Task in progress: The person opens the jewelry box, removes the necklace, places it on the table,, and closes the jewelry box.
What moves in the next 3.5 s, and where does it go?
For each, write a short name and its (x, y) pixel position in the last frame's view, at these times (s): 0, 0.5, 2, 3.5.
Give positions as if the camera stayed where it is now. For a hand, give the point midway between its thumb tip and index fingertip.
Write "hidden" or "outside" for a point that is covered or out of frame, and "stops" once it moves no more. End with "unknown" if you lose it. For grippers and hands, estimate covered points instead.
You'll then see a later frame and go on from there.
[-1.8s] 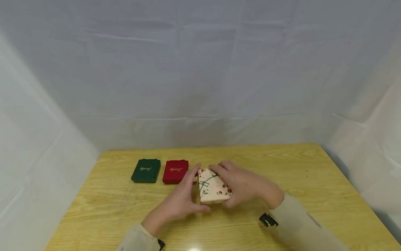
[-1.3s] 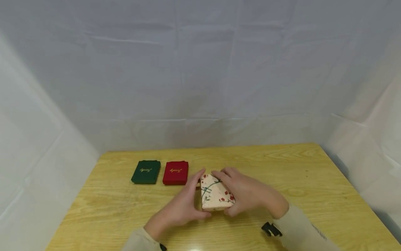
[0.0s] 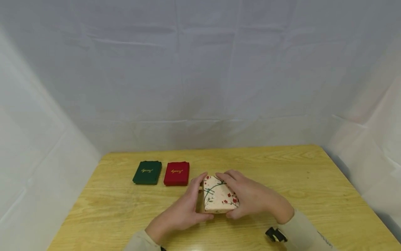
floral jewelry box lid: (221, 194) (220, 194) (224, 192) (255, 196)
beige jewelry box base: (217, 211) (216, 212) (205, 201) (215, 208)
black velvet insert pad: hidden hidden (204, 196) (215, 207)
left hand: (205, 190) (204, 189) (202, 190) (202, 202)
right hand: (215, 191) (214, 191) (218, 190) (247, 193)

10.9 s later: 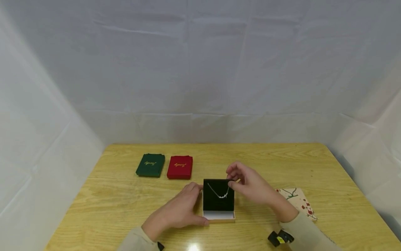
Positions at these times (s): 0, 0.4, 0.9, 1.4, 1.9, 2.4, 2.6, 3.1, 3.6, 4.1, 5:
silver necklace: (221, 196) (221, 195) (220, 195) (221, 194) (219, 193) (218, 193) (218, 193) (219, 192) (215, 188) (213, 180) (209, 171)
left hand: (203, 200) (202, 191) (204, 191) (206, 191) (204, 188) (203, 187) (204, 187) (205, 189) (206, 190) (207, 191) (208, 194)
right hand: (221, 177) (221, 176) (222, 174) (221, 176) (217, 192) (215, 193) (215, 193) (215, 192) (213, 187) (210, 177) (206, 166)

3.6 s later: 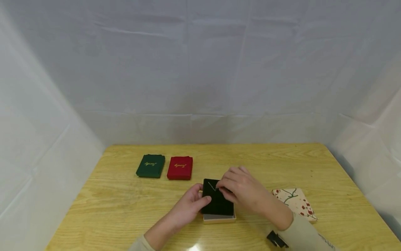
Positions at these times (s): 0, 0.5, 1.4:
silver necklace: (215, 188) (213, 181) (210, 171)
right hand: (213, 187) (210, 177) (206, 167)

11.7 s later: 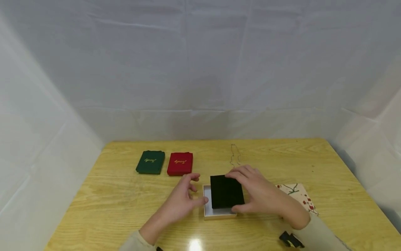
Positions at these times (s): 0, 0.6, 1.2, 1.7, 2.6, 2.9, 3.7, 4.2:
beige jewelry box base: (216, 211) (211, 203) (210, 203) (219, 202) stops
black velvet insert pad: (227, 192) (229, 197) (228, 198) (225, 199) (220, 199) stops
left hand: (199, 183) (203, 195) stops
right hand: (222, 189) (223, 192) (222, 196) (220, 198) (214, 201) stops

